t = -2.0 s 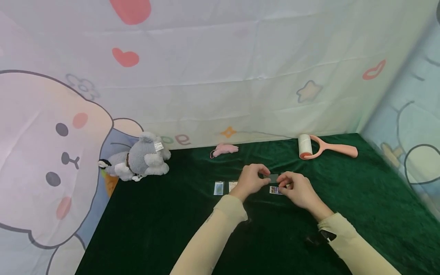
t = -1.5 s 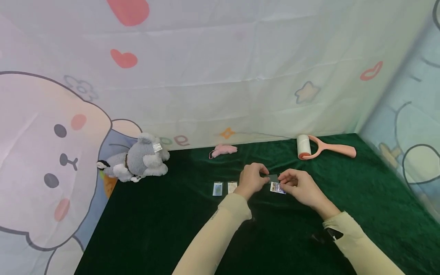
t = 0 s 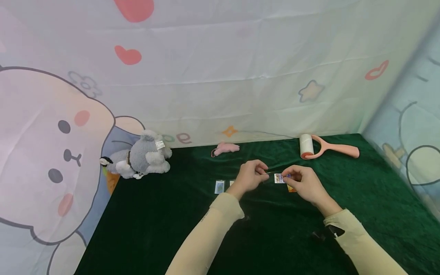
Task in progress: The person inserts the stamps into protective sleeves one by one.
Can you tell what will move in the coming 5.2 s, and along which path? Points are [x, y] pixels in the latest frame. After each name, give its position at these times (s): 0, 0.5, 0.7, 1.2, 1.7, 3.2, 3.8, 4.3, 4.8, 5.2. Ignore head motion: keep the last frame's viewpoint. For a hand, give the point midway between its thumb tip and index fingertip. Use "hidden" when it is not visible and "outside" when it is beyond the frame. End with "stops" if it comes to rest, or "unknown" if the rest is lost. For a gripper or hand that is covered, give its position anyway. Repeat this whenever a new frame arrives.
blue and white stamp: [282, 178] [281, 176] [280, 174] [280, 171] [277, 171] stops
left hand: [264, 171] [261, 171] [260, 172] [257, 173] stops
right hand: [277, 174] [277, 172] [277, 170] [275, 168] [271, 169] stops

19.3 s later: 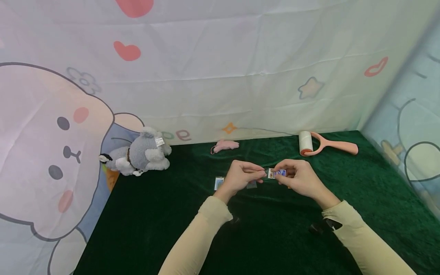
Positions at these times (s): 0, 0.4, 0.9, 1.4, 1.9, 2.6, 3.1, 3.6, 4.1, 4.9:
blue and white stamp: [277, 173] [278, 174] [276, 174] [276, 174] [275, 175] [272, 175] [271, 175] [268, 177] [267, 177] [271, 179]
left hand: [260, 170] [260, 170] [261, 170] [262, 171] [264, 176] [262, 174] [262, 174] [265, 175] stops

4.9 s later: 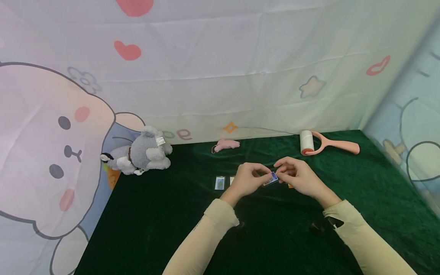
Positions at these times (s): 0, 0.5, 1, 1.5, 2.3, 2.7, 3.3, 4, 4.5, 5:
left hand: [267, 173] [265, 172] [264, 172] [262, 174] [258, 173] [258, 169] [269, 166] [278, 165] [281, 167] [282, 167]
right hand: [271, 168] [276, 167] [280, 168] [283, 170] [284, 169] [286, 170] [287, 175] [288, 179] stops

